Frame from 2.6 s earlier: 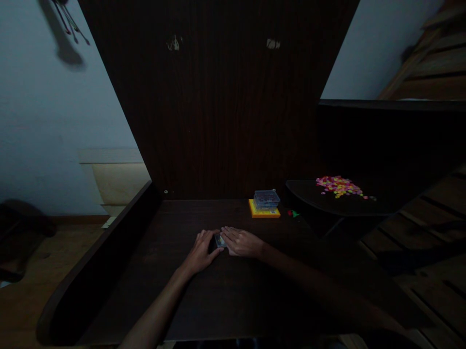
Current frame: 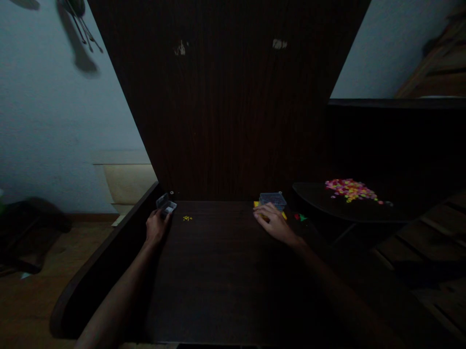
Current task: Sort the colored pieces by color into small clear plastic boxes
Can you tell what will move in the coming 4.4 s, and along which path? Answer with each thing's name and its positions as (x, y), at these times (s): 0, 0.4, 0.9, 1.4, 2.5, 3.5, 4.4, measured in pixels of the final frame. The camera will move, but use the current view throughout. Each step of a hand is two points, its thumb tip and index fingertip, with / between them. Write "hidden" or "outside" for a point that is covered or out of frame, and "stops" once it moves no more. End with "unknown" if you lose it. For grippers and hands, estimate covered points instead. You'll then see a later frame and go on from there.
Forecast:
larger clear plastic box: (273, 199) (273, 199) (271, 197) (242, 230) (229, 240) stops
left hand: (170, 212)/(166, 211) (171, 213)/(171, 214) (164, 221)/(168, 220) (169, 217)/(170, 207) (215, 261)/(215, 228) (225, 250)/(222, 230) (226, 248)/(221, 230)
right hand: (256, 215)/(251, 217) (275, 203)/(267, 189) (274, 203)/(267, 192) (246, 239)/(238, 226) (232, 250)/(226, 237) (226, 251)/(225, 235) (229, 247)/(225, 233)

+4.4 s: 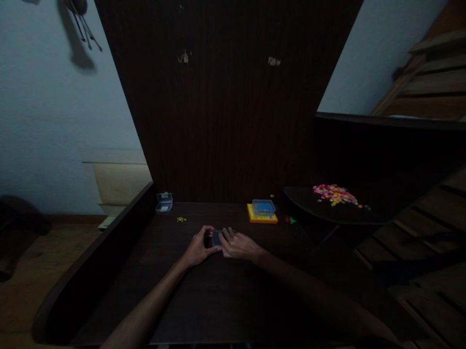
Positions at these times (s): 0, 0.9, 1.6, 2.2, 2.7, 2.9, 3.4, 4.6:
larger clear plastic box: (221, 239) (224, 237) (185, 216) (169, 203) (174, 211) (175, 212) (178, 218) (185, 207)
left hand: (220, 248)/(215, 231) (220, 249)/(214, 221) (185, 230)/(175, 213) (166, 222)/(161, 205) (167, 227)/(170, 214) (166, 228)/(171, 216) (159, 232)/(174, 225) (179, 216)/(179, 204)
right hand: (222, 248)/(219, 234) (228, 224)/(225, 224) (226, 215)/(225, 213) (222, 225)/(221, 224) (221, 229)/(220, 226) (221, 229)/(220, 226) (219, 230)/(219, 228) (220, 232)/(219, 230)

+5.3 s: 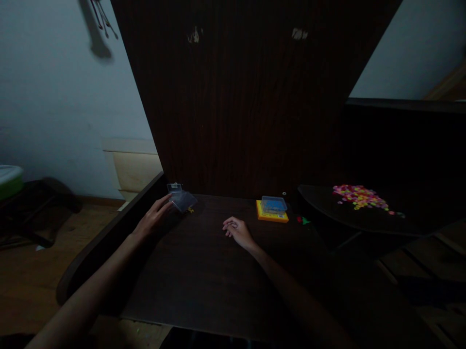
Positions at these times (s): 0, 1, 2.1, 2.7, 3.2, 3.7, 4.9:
larger clear plastic box: (182, 201) (192, 193) stops
left hand: (169, 213)/(175, 202) (186, 199)/(184, 203) (177, 203)/(183, 195) (180, 203)/(185, 195) (181, 202)/(183, 202) (187, 215)/(182, 205) (193, 220)/(192, 208)
right hand: (226, 227)/(224, 225) (227, 228)/(224, 225) (227, 228)/(224, 226) (226, 227)/(224, 226) (226, 228)/(224, 226) (226, 228)/(224, 226) (267, 206)/(264, 202)

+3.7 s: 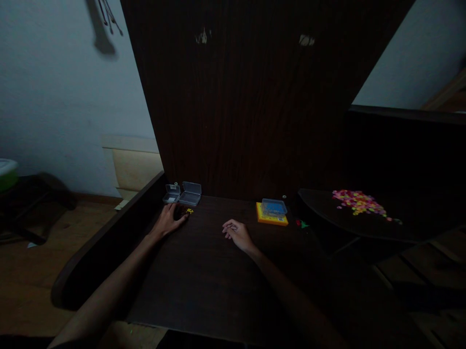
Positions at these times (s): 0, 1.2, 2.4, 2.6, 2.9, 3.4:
clear box with blue pieces: (275, 207) (273, 206) (228, 242) (227, 242) (224, 240) (222, 239)
left hand: (187, 216)/(181, 206) (192, 221)/(192, 208) (225, 257)/(223, 225) (224, 255)/(223, 229) (225, 251)/(223, 228) (223, 250)/(222, 228)
right hand: (225, 229)/(224, 228) (268, 209)/(265, 205) (232, 254)/(221, 234) (229, 254)/(221, 234) (227, 251)/(222, 235) (223, 252)/(221, 236)

